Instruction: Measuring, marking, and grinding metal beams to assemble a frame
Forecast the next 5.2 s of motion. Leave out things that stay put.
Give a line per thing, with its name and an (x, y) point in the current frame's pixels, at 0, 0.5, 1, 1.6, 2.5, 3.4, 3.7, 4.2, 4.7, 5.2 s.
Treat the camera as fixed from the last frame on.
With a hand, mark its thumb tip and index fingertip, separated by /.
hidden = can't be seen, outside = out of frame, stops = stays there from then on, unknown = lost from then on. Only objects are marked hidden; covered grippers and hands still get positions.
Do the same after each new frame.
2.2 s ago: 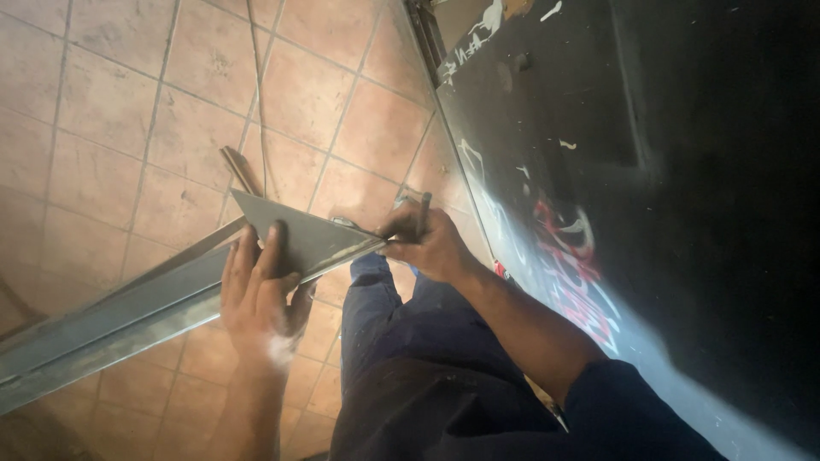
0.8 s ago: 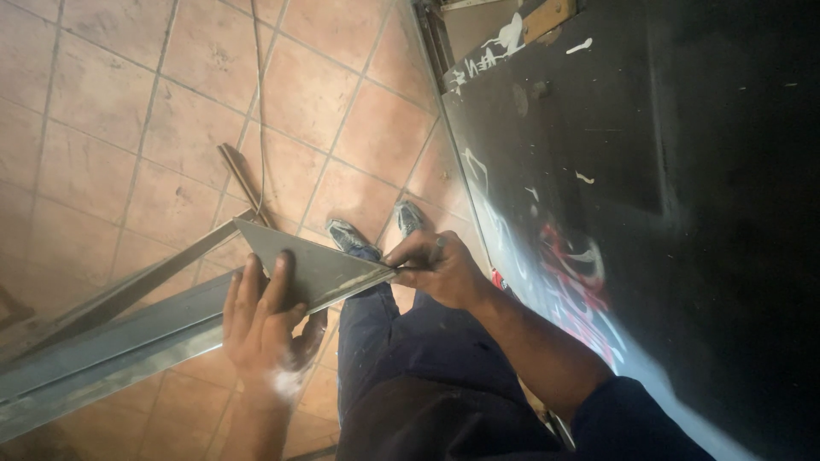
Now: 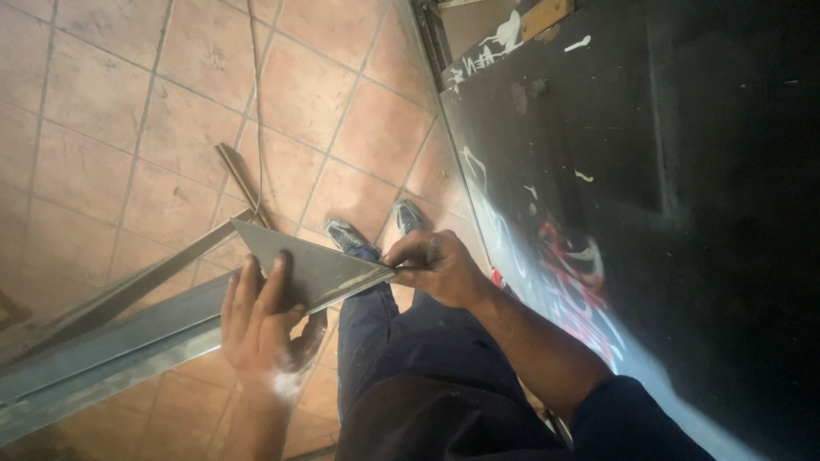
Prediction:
triangular metal square: (305, 270) (306, 271) (305, 270) (310, 266) (319, 262) outside outside hidden hidden hidden
long flat steel bar: (167, 356) (169, 357) (170, 355) (161, 362) (12, 452) outside outside outside hidden hidden
thin pointed metal scribe rod: (433, 250) (432, 252) (431, 251) (431, 248) (420, 289) outside outside hidden hidden hidden
left hand: (322, 312)/(298, 318) (326, 308)/(298, 317) (323, 308)/(296, 317) (324, 302)/(301, 313) (217, 367)/(173, 374) outside outside outside unknown
right hand: (388, 277)/(390, 264) (387, 278)/(388, 264) (387, 279)/(389, 262) (390, 278)/(386, 260) (375, 272)/(383, 282) outside outside unknown

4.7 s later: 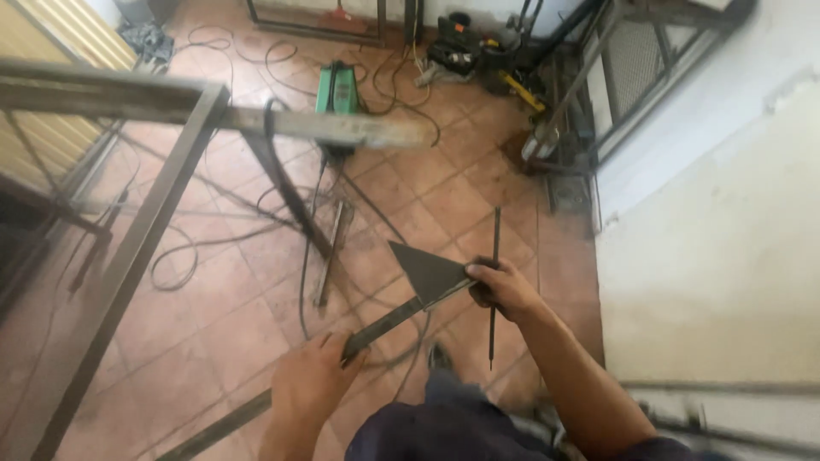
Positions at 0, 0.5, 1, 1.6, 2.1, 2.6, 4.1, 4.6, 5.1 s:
triangular metal square: (429, 273) (420, 120) (382, 102) (378, 86) (377, 82) (379, 80) (371, 86) stops
long flat steel bar: (301, 382) (287, 206) (277, 168) (318, 107) (337, 82) (343, 74) (334, 82) stops
thin pointed metal scribe rod: (495, 288) (474, 120) (426, 95) (421, 77) (424, 82) (426, 81) (420, 76) stops
left hand: (368, 357)/(344, 346) (371, 174)/(354, 163) (348, 135)/(333, 119) (387, 94)/(379, 81) (390, 78)/(382, 76) (390, 64)/(383, 70) (386, 86)/(376, 84) (381, 101)/(375, 89) (381, 93)/(375, 91)
right hand: (468, 267)/(476, 282) (451, 112)/(453, 120) (406, 91)/(408, 98) (405, 83)/(397, 87) (406, 88)/(402, 87) (410, 89)/(406, 91) (405, 84)/(401, 85) stops

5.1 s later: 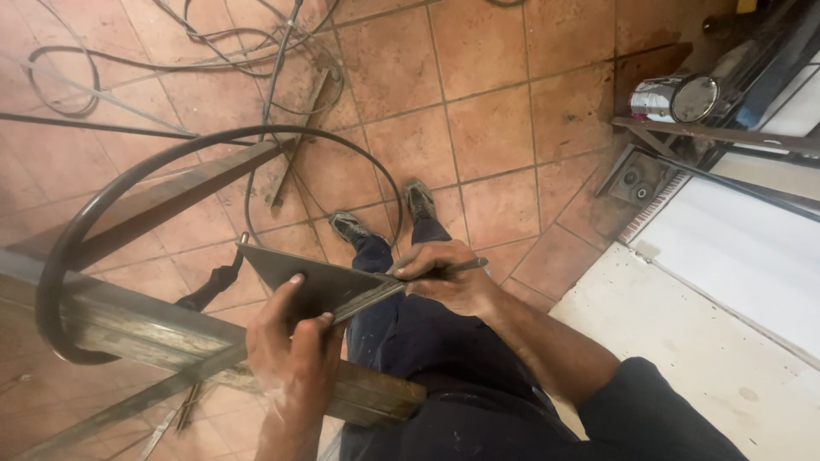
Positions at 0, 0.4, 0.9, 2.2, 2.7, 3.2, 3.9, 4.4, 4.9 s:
thin pointed metal scribe rod: (455, 268) (454, 267) (525, 250) (605, 301) (600, 305) (610, 315) (619, 288) (603, 291) (604, 291)
right hand: (407, 290)/(402, 280) (409, 292)/(402, 279) (484, 240)/(464, 264) (712, 317)/(614, 331) (707, 331)/(614, 335) (694, 265)/(619, 275) (643, 284)/(594, 290) (585, 277)/(548, 296) (575, 272)/(548, 297)

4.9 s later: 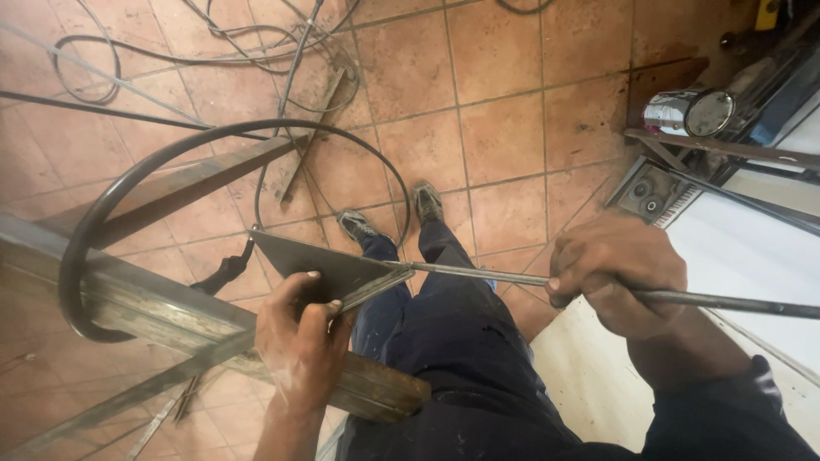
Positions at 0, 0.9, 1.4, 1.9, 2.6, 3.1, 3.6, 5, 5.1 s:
triangular metal square: (327, 269) (322, 289) (204, 391) outside outside outside outside hidden hidden
long flat steel bar: (205, 359) (211, 350) (138, 354) (138, 354) (138, 354) (132, 355) (218, 363) outside outside
thin pointed metal scribe rod: (615, 289) (652, 267) (640, 363) outside outside (321, 436) hidden hidden hidden
left hand: (350, 294)/(328, 314) (348, 314)/(327, 328) (252, 404)/(227, 422) (70, 407)/(36, 426) outside (111, 421)/(99, 403) outside outside outside
right hand: (586, 270)/(558, 294) (651, 255)/(609, 262) (631, 371)/(595, 343) outside outside (297, 425)/(294, 418) (244, 349)/(241, 328) outside outside

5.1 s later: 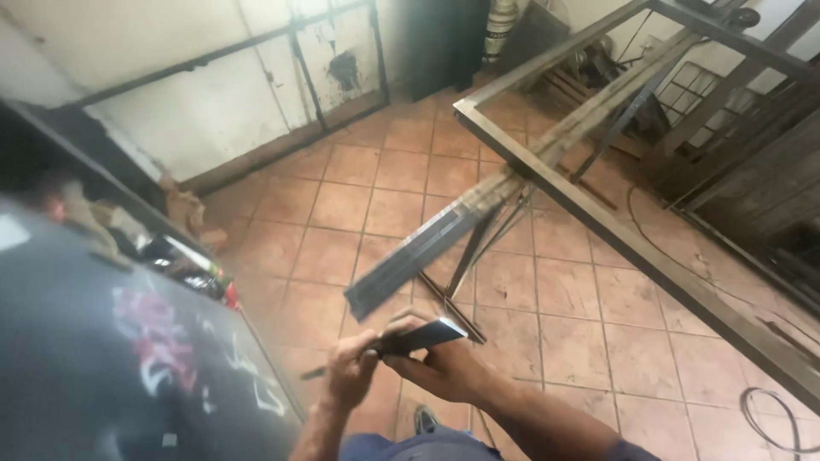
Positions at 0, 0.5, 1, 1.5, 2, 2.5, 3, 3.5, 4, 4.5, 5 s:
long flat steel bar: (384, 344) (307, 204) (338, 113) (446, 54) (526, 101) (520, 96) (539, 56) (530, 59) stops
black corded angle grinder: (728, 18) (728, 18) (728, 18) (728, 18) (728, 18) (728, 18) (728, 18) (698, 31) (637, 17) (451, 24) (336, 58)
left hand: (377, 346)/(381, 348) (313, 196)/(303, 198) (335, 96)/(327, 86) (430, 61)/(444, 62) (471, 105)/(486, 107) (476, 89)/(492, 89) outside outside outside outside/(447, 2) (438, 101)/(453, 111)
right hand: (385, 354)/(379, 339) (325, 173)/(320, 165) (348, 53)/(351, 47) (434, 75)/(440, 76) (447, 168)/(450, 171) (450, 75)/(446, 75) (521, 3)/(512, 14) outside outside outside (324, 45)/(335, 73)

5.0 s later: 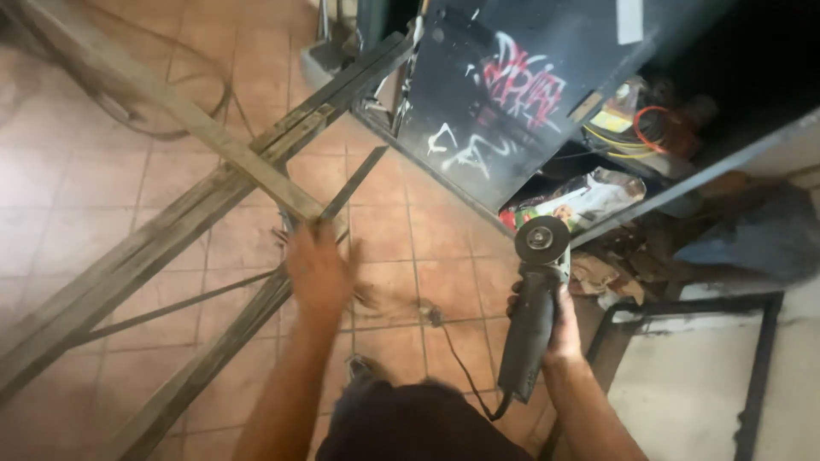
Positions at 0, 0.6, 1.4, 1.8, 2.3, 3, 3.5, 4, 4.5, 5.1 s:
long flat steel bar: (250, 320) (261, 298) (264, 283) (270, 283) (283, 260) (273, 273) (285, 264) (271, 277) (278, 263) (278, 263)
black corded angle grinder: (534, 307) (437, 154) (384, 137) (390, 148) (383, 123) (384, 144) (388, 158) (390, 155) (380, 123) (364, 116)
left hand: (362, 256)/(336, 237) (303, 274)/(278, 265) (324, 235)/(312, 236) (323, 233)/(313, 237) (312, 235)/(307, 239) (321, 234)/(310, 243) (321, 231)/(311, 242) (314, 238)/(302, 236) (366, 236)/(358, 232) (407, 213)/(402, 207)
right hand: (557, 286)/(522, 281) (442, 162)/(436, 169) (392, 147)/(372, 153) (383, 145)/(378, 157) (388, 140)/(381, 157) (385, 143)/(379, 157) (380, 148)/(375, 158) (390, 133)/(394, 168) (387, 129)/(388, 147) (376, 139)/(373, 149)

